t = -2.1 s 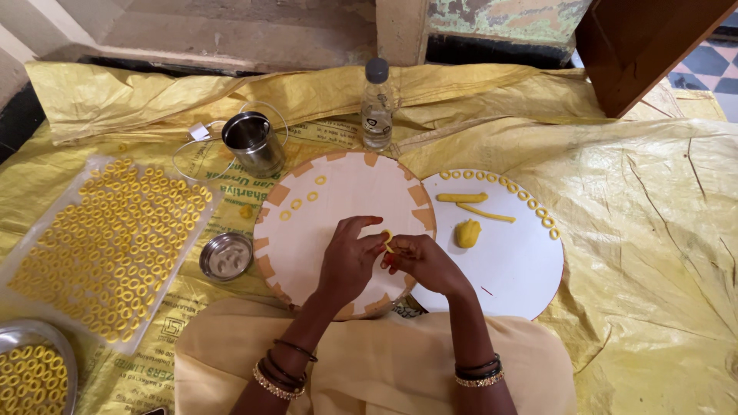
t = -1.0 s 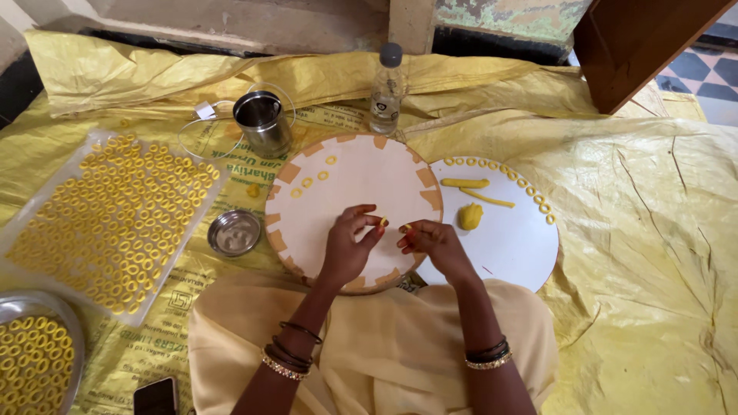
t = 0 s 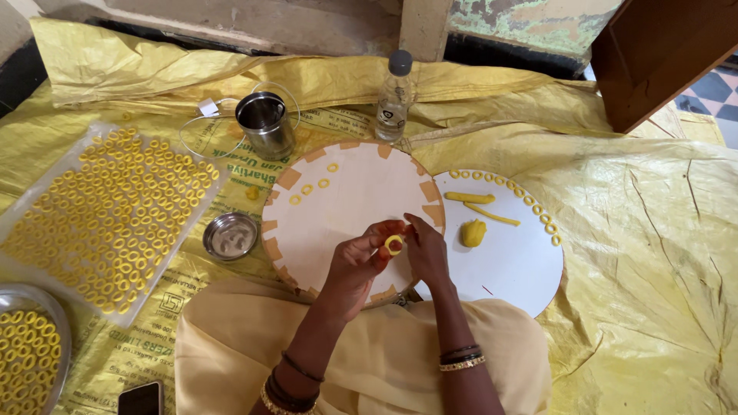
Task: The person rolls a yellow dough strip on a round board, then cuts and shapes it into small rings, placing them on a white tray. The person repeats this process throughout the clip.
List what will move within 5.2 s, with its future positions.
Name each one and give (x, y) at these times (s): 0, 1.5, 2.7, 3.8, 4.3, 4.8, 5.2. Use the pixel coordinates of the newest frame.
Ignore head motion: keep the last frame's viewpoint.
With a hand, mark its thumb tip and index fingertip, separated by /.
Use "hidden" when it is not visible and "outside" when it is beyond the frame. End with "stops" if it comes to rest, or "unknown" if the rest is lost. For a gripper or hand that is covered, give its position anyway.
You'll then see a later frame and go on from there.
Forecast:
yellow dough ring: (394, 244) (360, 218) (358, 164) stops
long thin yellow dough strip: (490, 214) (490, 214) (490, 214) (490, 214) (490, 214) (490, 212) (443, 221)
left hand: (390, 252)/(402, 240) (355, 220)/(364, 218) (374, 225)/(375, 208) (372, 231)/(373, 212) (370, 234)/(372, 212) (372, 233)/(373, 212) (379, 233)/(376, 210)
right hand: (409, 229)/(407, 215) (404, 231)/(403, 223) (448, 221)/(452, 220) (475, 208)/(476, 202) (525, 215)/(526, 209) (512, 219)/(516, 216) (526, 192)/(534, 187)

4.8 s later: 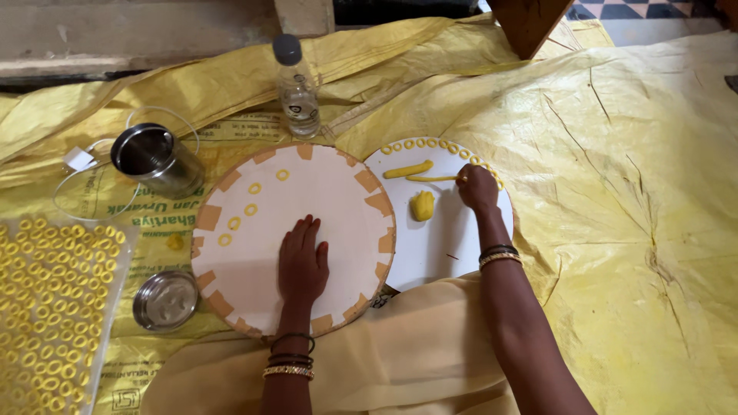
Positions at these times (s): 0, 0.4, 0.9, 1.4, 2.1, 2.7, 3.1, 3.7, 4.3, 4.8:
yellow dough ring: (283, 175) (283, 175) (283, 175) (283, 175) (304, 200) (350, 231) (354, 227) (354, 231) (357, 236) (364, 231)
long thin yellow dough strip: (432, 179) (388, 205) (324, 244) stops
left hand: (323, 243)/(316, 221) (330, 240)/(319, 218) (276, 250)/(263, 227) (298, 239)/(293, 213) (296, 228)/(288, 210) (345, 238)/(345, 231) (354, 239)/(354, 229) (344, 236)/(351, 230) (350, 240)/(356, 235) (359, 230)/(362, 231)
right hand: (454, 177)/(457, 174) (461, 156)/(467, 148) (358, 223)/(351, 213) (303, 180)/(302, 173) (316, 195)/(314, 192) (364, 231)/(360, 222) (376, 229)/(368, 219) (382, 223)/(373, 220) (385, 222)/(375, 219) (374, 233)/(363, 227)

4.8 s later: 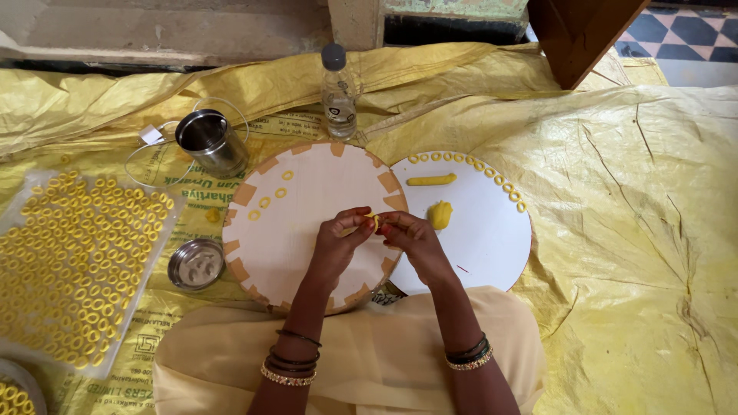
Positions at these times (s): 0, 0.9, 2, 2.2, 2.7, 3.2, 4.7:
yellow dough ring: (375, 222) (502, 194) hidden hidden (523, 219) stops
yellow dough ring: (287, 175) (287, 175) (287, 175) (287, 175) (287, 175) (298, 171) (534, 222)
left hand: (371, 223)/(375, 226) (312, 231)/(318, 193) (315, 233)/(323, 195) (324, 231)/(328, 192) (336, 222)/(334, 191) (336, 221)/(334, 198) (316, 234)/(326, 194)
right hand: (385, 228)/(376, 222) (506, 194)/(506, 193) (534, 209)/(544, 196) (500, 187)/(501, 176) (315, 173)/(313, 169) (301, 176)/(301, 172) (531, 215)/(535, 208)

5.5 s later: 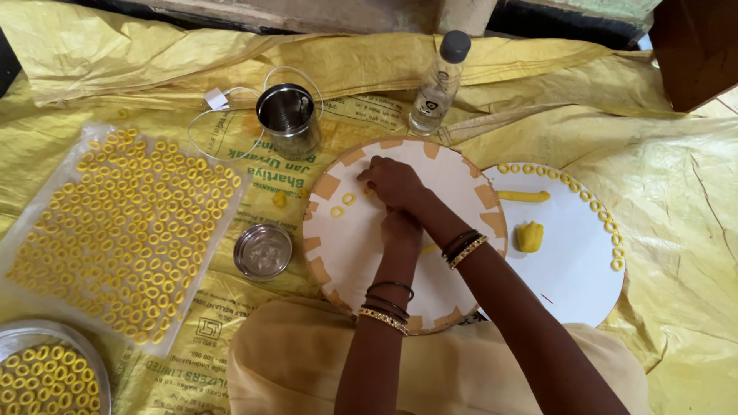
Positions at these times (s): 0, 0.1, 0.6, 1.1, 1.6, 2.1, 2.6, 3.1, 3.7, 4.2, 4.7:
yellow dough ring: (368, 189) (367, 189) (473, 167) (571, 191) (564, 190) stops
yellow dough ring: (348, 198) (348, 198) (348, 198) (348, 198) (348, 198) (348, 198) (349, 198) (367, 186) (590, 202) (578, 201) (578, 201)
left hand: (418, 216)/(411, 205) (417, 218)/(410, 211) (399, 233)/(408, 193) (385, 241)/(400, 198) (386, 237)/(401, 197) (408, 215)/(410, 189) (415, 214)/(410, 194) (415, 215)/(412, 193) (390, 237)/(403, 195) stops
right hand: (367, 185)/(357, 179) (369, 188)/(359, 186) (477, 165)/(477, 160) (570, 180)/(571, 178) (570, 185)/(573, 180) (482, 164)/(482, 157) (351, 199)/(341, 191) (369, 188)/(364, 174) (588, 196)/(593, 190) (580, 191)/(586, 188) (581, 196)/(583, 189)

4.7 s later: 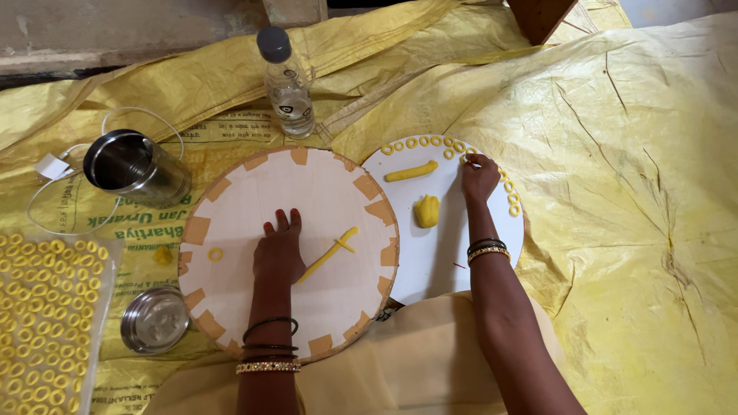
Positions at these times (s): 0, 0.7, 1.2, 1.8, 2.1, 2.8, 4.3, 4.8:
yellow dough ring: (216, 254) (216, 254) (216, 254) (216, 254) (215, 251) (473, 170) stops
left hand: (289, 259)/(292, 211) (287, 257)/(292, 210) (296, 251)/(296, 208) (315, 218)/(306, 198) (315, 219)/(305, 200) (300, 245)/(297, 205) (287, 257)/(293, 210) (293, 257)/(296, 208)
right hand: (467, 155)/(466, 147) (463, 152)/(467, 144) (463, 150)/(469, 139) (229, 240)/(221, 233) (224, 251)/(215, 248) (463, 162)/(467, 159) (471, 160)/(477, 156) (486, 152)/(486, 149)

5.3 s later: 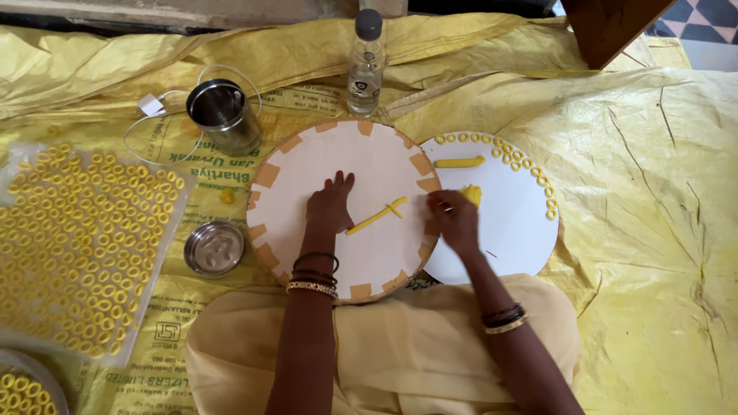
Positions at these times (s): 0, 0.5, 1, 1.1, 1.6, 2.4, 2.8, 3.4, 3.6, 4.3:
long thin yellow dough strip: (377, 216) (377, 216) (385, 210) (374, 219) (360, 184) (362, 197) (363, 193) (364, 191) (352, 180) (374, 208)
left hand: (344, 229)/(350, 174) (345, 229)/(350, 176) (382, 205)/(369, 176) (415, 220)/(395, 188) (387, 150)/(354, 127) (408, 176)/(385, 146) (409, 177)/(383, 147) (413, 175)/(385, 146) (393, 147)/(362, 121) (385, 230)/(353, 195)
right hand: (431, 201)/(430, 197) (412, 207)/(411, 201) (442, 193)/(437, 183) stops

